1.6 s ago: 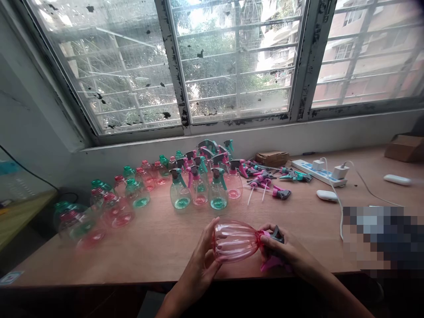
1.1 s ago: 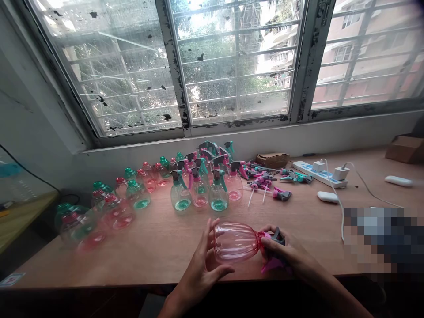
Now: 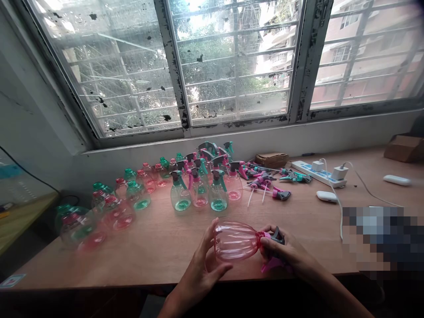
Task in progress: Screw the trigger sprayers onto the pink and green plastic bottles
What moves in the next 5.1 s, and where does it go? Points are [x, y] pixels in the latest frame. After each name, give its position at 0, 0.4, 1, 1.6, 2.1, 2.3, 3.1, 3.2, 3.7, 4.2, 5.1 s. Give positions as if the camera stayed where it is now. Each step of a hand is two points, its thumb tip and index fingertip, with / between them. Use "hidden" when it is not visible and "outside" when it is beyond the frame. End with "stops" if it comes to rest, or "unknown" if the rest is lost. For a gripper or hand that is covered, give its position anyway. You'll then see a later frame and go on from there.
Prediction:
left hand: [227, 263]/[216, 223] [228, 265]/[214, 222] [229, 265]/[214, 221] [226, 259]/[215, 221] [228, 264]/[214, 222] [227, 263]/[219, 226] [216, 247]/[214, 233] [218, 249]/[213, 229] [225, 258]/[215, 224] [231, 273]/[217, 224] [233, 294]/[212, 231]
right hand: [261, 239]/[260, 238] [261, 238]/[260, 238] [260, 240]/[259, 240] [261, 238]/[259, 241] [261, 239]/[260, 242] [262, 237]/[260, 239] [262, 236]/[262, 240] [261, 239]/[261, 242] [261, 238]/[261, 243] [263, 231]/[263, 251] [279, 224]/[271, 226]

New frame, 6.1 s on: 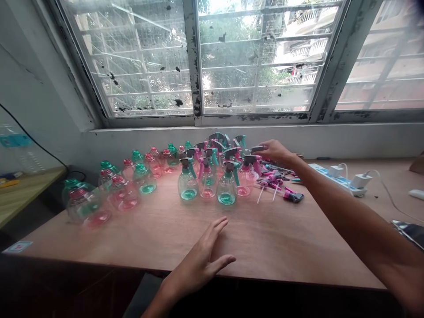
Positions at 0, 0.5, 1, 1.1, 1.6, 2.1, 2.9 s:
green spray bottle with trigger head: [188, 183] [188, 183] [188, 183] [188, 183] [188, 183] [182, 184] [178, 182]
left hand: [233, 259]/[231, 221] [234, 262]/[235, 228] [236, 263]/[237, 229] [235, 251]/[235, 226] [228, 200]/[223, 202] [198, 197]/[183, 215] [192, 196]/[176, 209]
right hand: [253, 155]/[256, 156] [258, 159]/[258, 159] [248, 157]/[249, 150] [254, 152]/[256, 146] [248, 194]/[258, 198] [245, 193]/[251, 200] [215, 195]/[225, 203]

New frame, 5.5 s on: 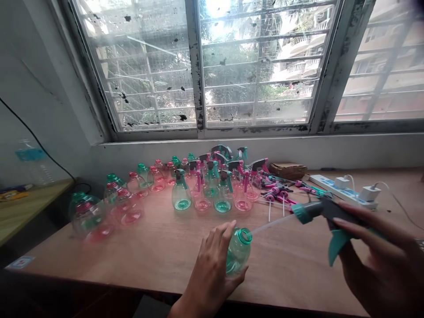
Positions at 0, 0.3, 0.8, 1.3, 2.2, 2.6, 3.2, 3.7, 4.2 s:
green ribbed plastic bottle: [238, 252] [244, 253] [246, 257] [243, 248] [243, 251] [245, 251] stops
teal and grey trigger sprayer: [328, 218] [284, 246] [298, 256] [291, 262] [293, 261] stops
left hand: [238, 265]/[238, 224] [254, 275]/[246, 230] [242, 269]/[227, 223] [242, 262]/[224, 221] [243, 282]/[220, 223] [242, 282]/[221, 224] [244, 288]/[227, 226] [246, 284]/[225, 224] [247, 280]/[224, 222]
right hand: [337, 235]/[344, 219] [309, 269]/[298, 266] [283, 263]/[276, 248] [272, 261]/[273, 262] [275, 260]/[270, 256] [277, 259]/[271, 255] [277, 259]/[272, 257] [277, 259]/[273, 257] [279, 258]/[276, 254]

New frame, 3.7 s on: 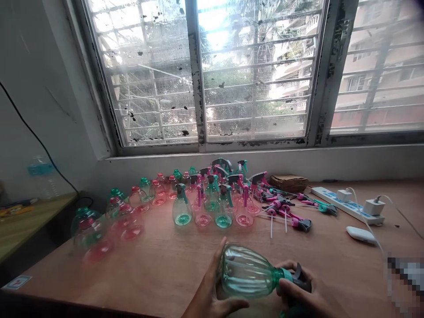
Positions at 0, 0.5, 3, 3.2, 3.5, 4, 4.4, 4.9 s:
green ribbed plastic bottle: [248, 271] [250, 271] hidden [243, 259] [245, 259] [249, 263] [247, 261] [249, 257]
teal and grey trigger sprayer: [299, 280] [299, 282] hidden [290, 267] [292, 267] [299, 274] stops

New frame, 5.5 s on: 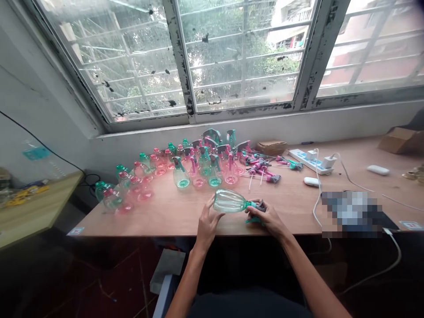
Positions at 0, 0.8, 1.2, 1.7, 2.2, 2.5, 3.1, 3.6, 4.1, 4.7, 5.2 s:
left hand: [223, 211]/[218, 200] [227, 212]/[220, 202] [220, 208]/[218, 202] [223, 213]/[218, 202] [223, 214]/[218, 200] [221, 212]/[219, 204] [223, 213]/[219, 202] [225, 219]/[215, 195] [225, 221]/[214, 194] stops

